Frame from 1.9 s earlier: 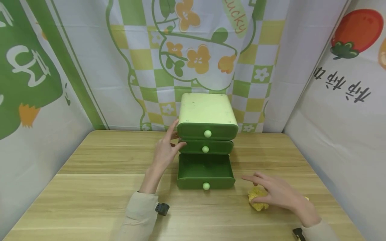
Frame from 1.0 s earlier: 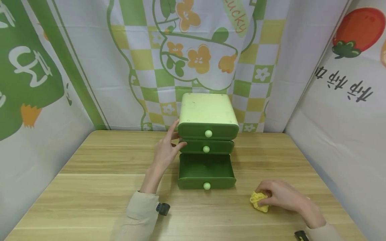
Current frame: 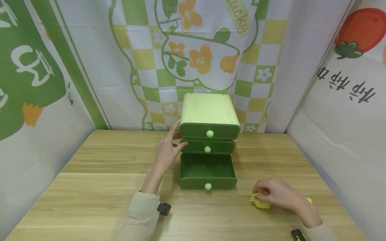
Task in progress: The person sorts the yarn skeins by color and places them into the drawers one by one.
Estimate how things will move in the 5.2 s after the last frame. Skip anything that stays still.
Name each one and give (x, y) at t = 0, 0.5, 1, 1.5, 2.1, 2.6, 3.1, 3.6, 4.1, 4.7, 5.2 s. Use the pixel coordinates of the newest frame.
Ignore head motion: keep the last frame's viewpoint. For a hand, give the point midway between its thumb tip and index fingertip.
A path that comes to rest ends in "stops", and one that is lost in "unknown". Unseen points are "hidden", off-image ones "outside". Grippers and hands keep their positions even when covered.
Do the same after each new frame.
small yellow yarn skein: (261, 199) (260, 198) (254, 187) (242, 180) (220, 170) (203, 167) (195, 170) (191, 173) stops
right hand: (247, 194) (247, 191) (244, 185) (233, 178) (214, 168) (196, 165) (188, 166) (189, 167) (201, 166) (222, 165) (238, 167)

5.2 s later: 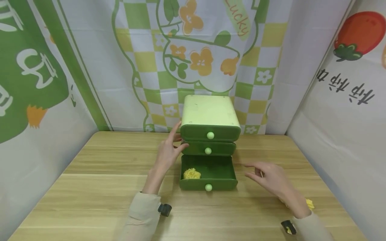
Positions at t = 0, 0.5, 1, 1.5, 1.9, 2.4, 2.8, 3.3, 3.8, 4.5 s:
long yellow yarn skein: (297, 202) (297, 202) (297, 202) (297, 202) (297, 202) (297, 203) (298, 204) (291, 201) (277, 192) (258, 182)
right hand: (238, 168) (253, 173) (270, 181) (280, 190) (285, 194) (290, 203) (292, 206) (287, 202) (276, 193) (257, 183)

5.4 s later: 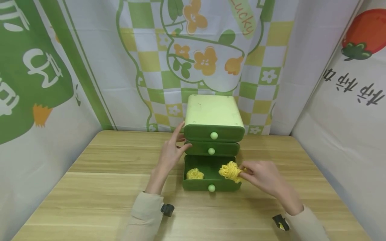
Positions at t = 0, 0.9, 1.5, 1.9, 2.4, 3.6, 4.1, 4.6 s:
long yellow yarn skein: (233, 173) (219, 170) (218, 171) (219, 172) (220, 174) (218, 170) stops
green drawer with round knob: (212, 175) (212, 175) (212, 175) (212, 175) (212, 175) (211, 176) (210, 172) (210, 163)
right hand: (232, 173) (217, 170) (215, 170) (215, 170) (212, 172) (205, 188) (205, 182) (203, 173)

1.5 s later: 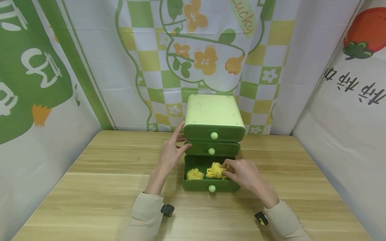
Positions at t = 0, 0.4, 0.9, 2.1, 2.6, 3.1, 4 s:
green drawer with round knob: (212, 175) (212, 175) (212, 175) (211, 176) (211, 172) (210, 164) hidden
right hand: (216, 170) (215, 170) (212, 172) (206, 189) (205, 183) (203, 173) unknown

